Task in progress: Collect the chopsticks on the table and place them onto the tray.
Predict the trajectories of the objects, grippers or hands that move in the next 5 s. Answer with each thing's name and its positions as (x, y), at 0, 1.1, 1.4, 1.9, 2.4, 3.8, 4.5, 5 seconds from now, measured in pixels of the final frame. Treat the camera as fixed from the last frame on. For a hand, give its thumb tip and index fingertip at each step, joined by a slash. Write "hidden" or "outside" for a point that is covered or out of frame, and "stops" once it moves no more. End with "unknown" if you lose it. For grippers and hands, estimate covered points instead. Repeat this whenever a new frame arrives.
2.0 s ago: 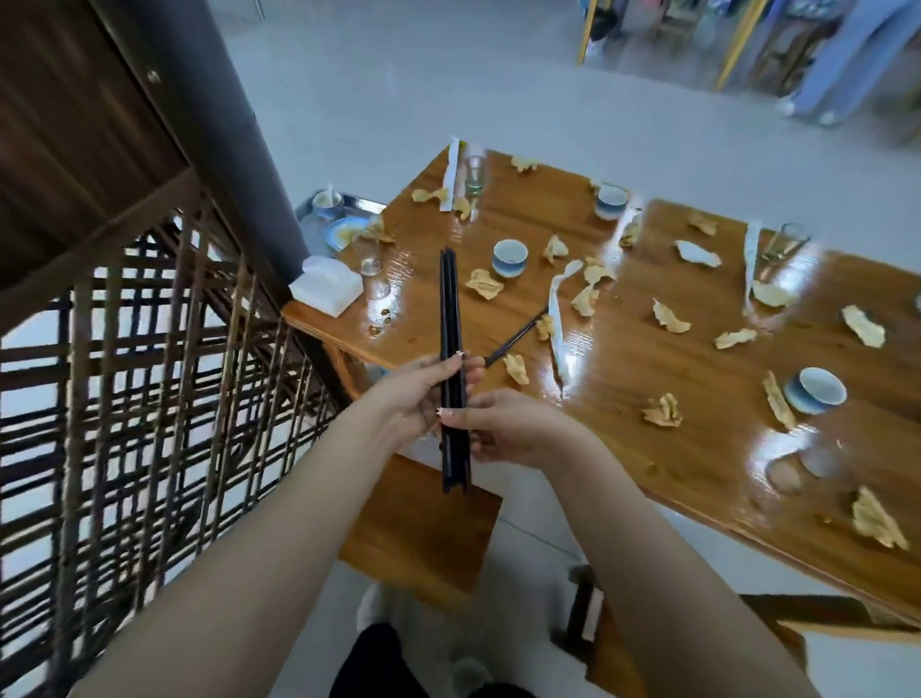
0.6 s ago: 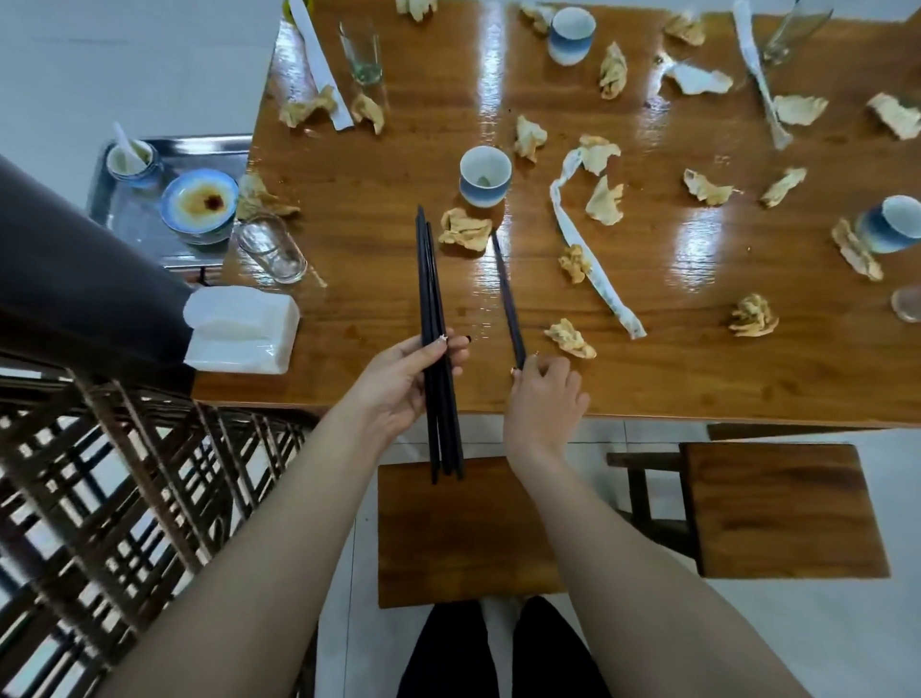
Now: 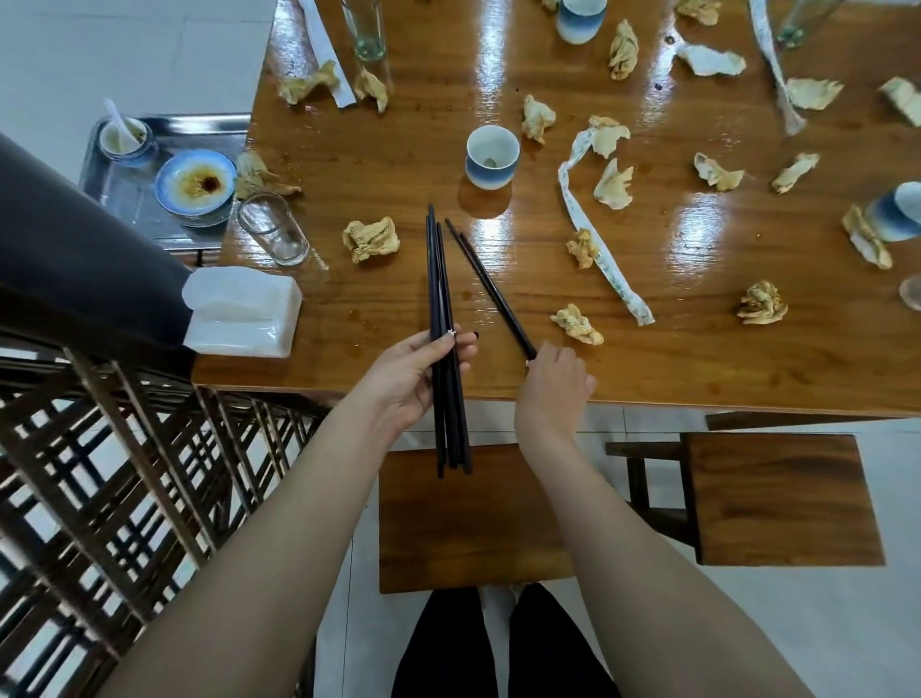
bundle of black chopsticks: (446, 343) (485, 318) (511, 327) (671, 372) outside outside outside outside
pair of black chopsticks: (498, 301) (527, 340) hidden hidden hidden hidden hidden hidden
left hand: (456, 337)/(465, 330) (502, 302)/(517, 298) (524, 317)/(534, 308) (678, 358)/(704, 359) outside outside outside outside
right hand: (544, 366)/(547, 347) (532, 377)/(540, 365) (529, 372)/(539, 370) (666, 419)/(609, 437) outside outside outside outside

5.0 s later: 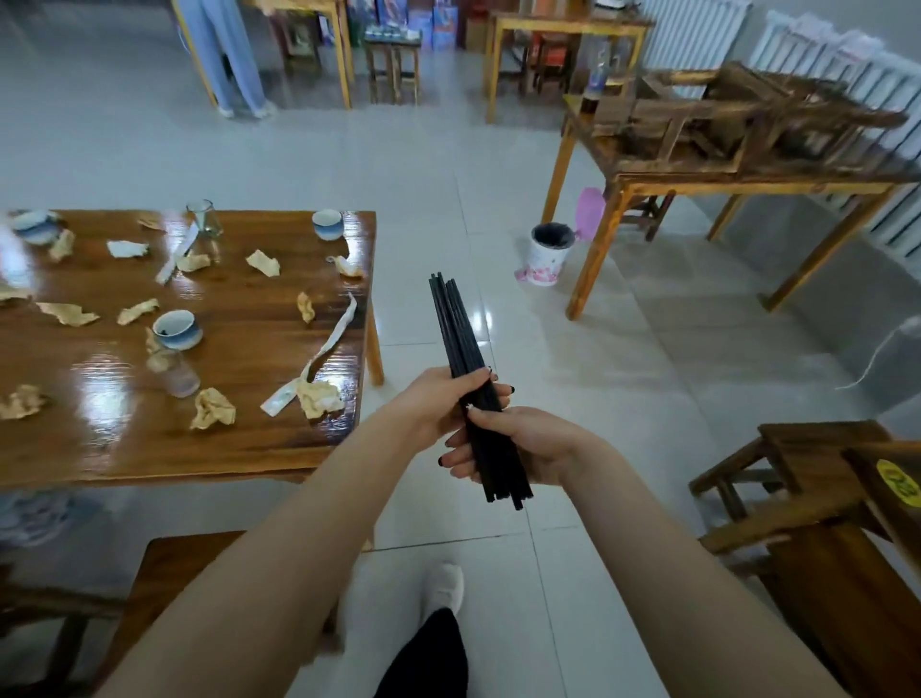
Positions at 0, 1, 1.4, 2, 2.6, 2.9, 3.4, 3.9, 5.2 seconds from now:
bundle of black chopsticks: (478, 390) (496, 198) (491, 168) (441, 113) (406, 77) (379, 67) (299, 54) (236, 42) (59, 54)
left hand: (487, 373)/(496, 381) (499, 186)/(508, 194) (491, 157)/(501, 163) (442, 106)/(449, 111) (403, 69)/(410, 71) (374, 61)/(381, 62) (293, 52)/(300, 53) (226, 41)/(234, 41) (45, 51)/(57, 58)
right hand: (464, 413)/(449, 447) (488, 204)/(480, 223) (484, 173)/(480, 189) (434, 117)/(432, 131) (404, 82)/(407, 90) (379, 73)/(386, 80) (302, 60)/(310, 68) (242, 46)/(255, 55) (65, 55)/(86, 62)

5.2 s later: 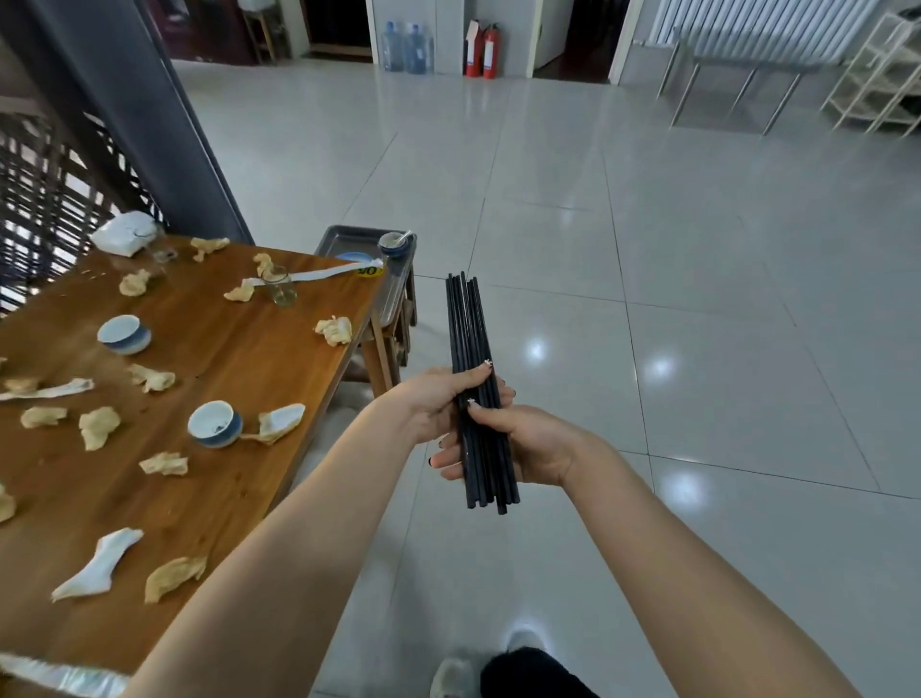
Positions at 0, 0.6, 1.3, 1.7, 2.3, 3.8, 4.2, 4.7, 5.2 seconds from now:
bundle of black chopsticks: (479, 393) (522, 250) (471, 170) (441, 144) (427, 111) (362, 216) (377, 251) (383, 278) (384, 284)
left hand: (492, 369)/(501, 385) (523, 245)/(533, 255) (473, 173)/(482, 181) (442, 153)/(449, 157) (422, 129)/(427, 132) (360, 230)/(367, 225) (373, 265)/(372, 264) (378, 291)/(379, 288) (383, 294)/(378, 301)
right hand: (464, 408)/(444, 450) (511, 272)/(506, 295) (464, 191)/(458, 203) (436, 165)/(432, 176) (426, 141)/(425, 147) (374, 225)/(383, 224) (385, 254)/(386, 251) (394, 272)/(390, 270) (395, 278)/(394, 278)

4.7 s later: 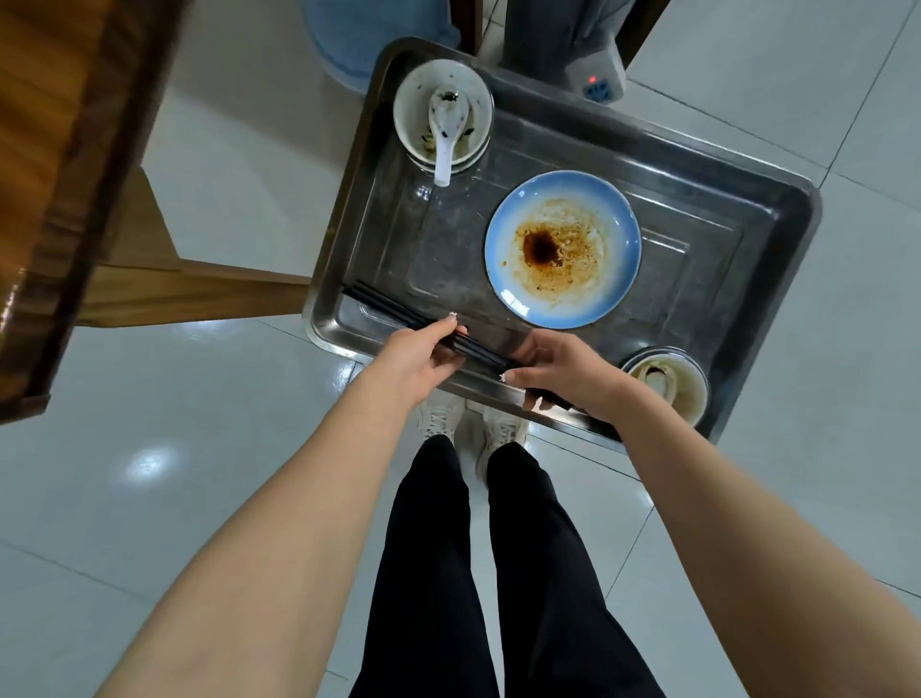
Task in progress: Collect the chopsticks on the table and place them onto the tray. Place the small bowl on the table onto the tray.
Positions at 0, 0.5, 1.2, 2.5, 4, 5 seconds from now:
left hand: (457, 322)/(458, 327) (440, 335)/(433, 316) (416, 347)/(423, 328) (398, 326)/(401, 318) (441, 109)/(459, 80) unknown
right hand: (501, 380)/(519, 368) (496, 375)/(509, 372) (492, 380)/(511, 368) (513, 373)/(519, 370) (599, 216)/(602, 178) unknown

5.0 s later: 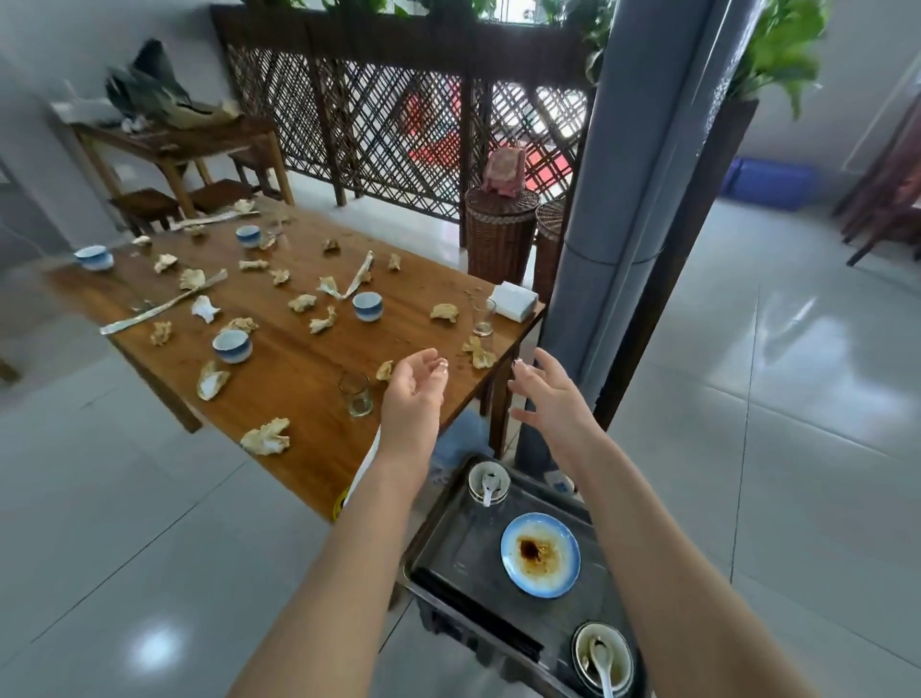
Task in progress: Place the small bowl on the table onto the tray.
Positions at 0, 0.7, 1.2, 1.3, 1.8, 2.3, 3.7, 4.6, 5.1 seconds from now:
small blue and white bowl: (368, 305) (368, 305) (368, 305) (368, 305) (368, 305) (368, 305) (369, 305) (368, 314) (327, 313)
left hand: (438, 360)/(438, 348) (37, 427)/(56, 417) outside (13, 349)/(17, 344) (82, 280)/(82, 274) (134, 254)/(132, 249) (289, 274)/(291, 269) (292, 292)/(295, 289) (251, 295)/(256, 293)
right hand: (517, 356)/(536, 345) (179, 408)/(259, 379) (95, 334)/(169, 317) (112, 307)/(181, 298) (154, 272)/(208, 269) (174, 269)/(225, 274) (334, 288)/(382, 292) (334, 298)/(371, 296) (289, 297)/(327, 292)

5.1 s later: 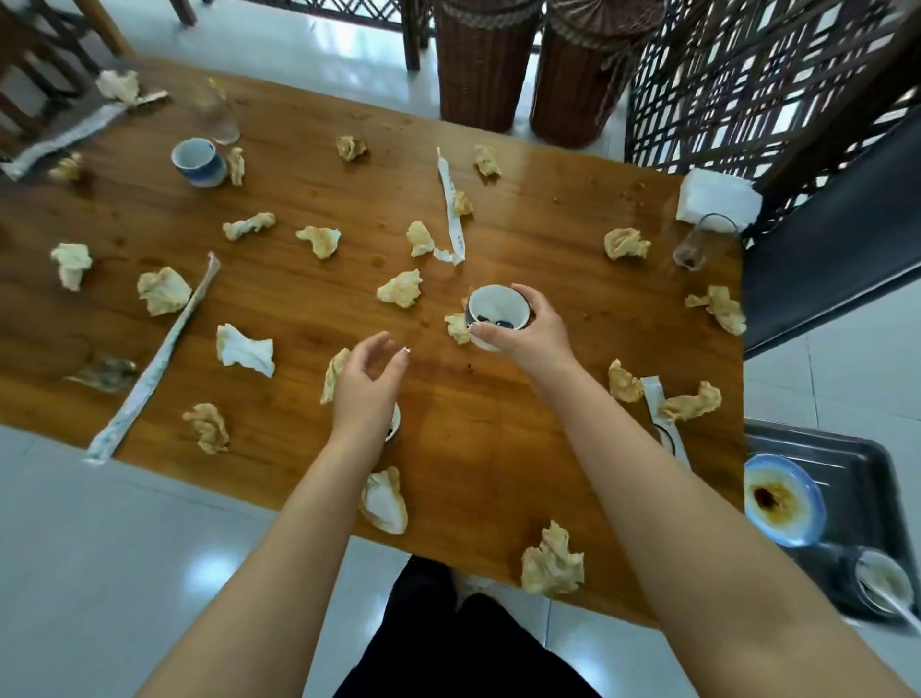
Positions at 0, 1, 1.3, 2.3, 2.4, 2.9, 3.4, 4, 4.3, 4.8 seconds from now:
small blue and white bowl: (497, 314) (463, 371) (471, 372) (747, 542) (799, 587) outside outside outside outside outside
small blue and white bowl: (390, 420) (378, 418) (366, 411) (594, 444) (648, 472) outside outside outside outside outside
left hand: (401, 346)/(386, 329) (409, 435)/(362, 388) (397, 424)/(352, 380) (634, 486)/(595, 395) (692, 521)/(650, 419) outside outside outside outside outside
right hand: (469, 326)/(508, 286) (420, 382)/(472, 345) (428, 381)/(481, 344) (726, 549)/(807, 541) (781, 595)/(860, 591) outside outside outside outside outside

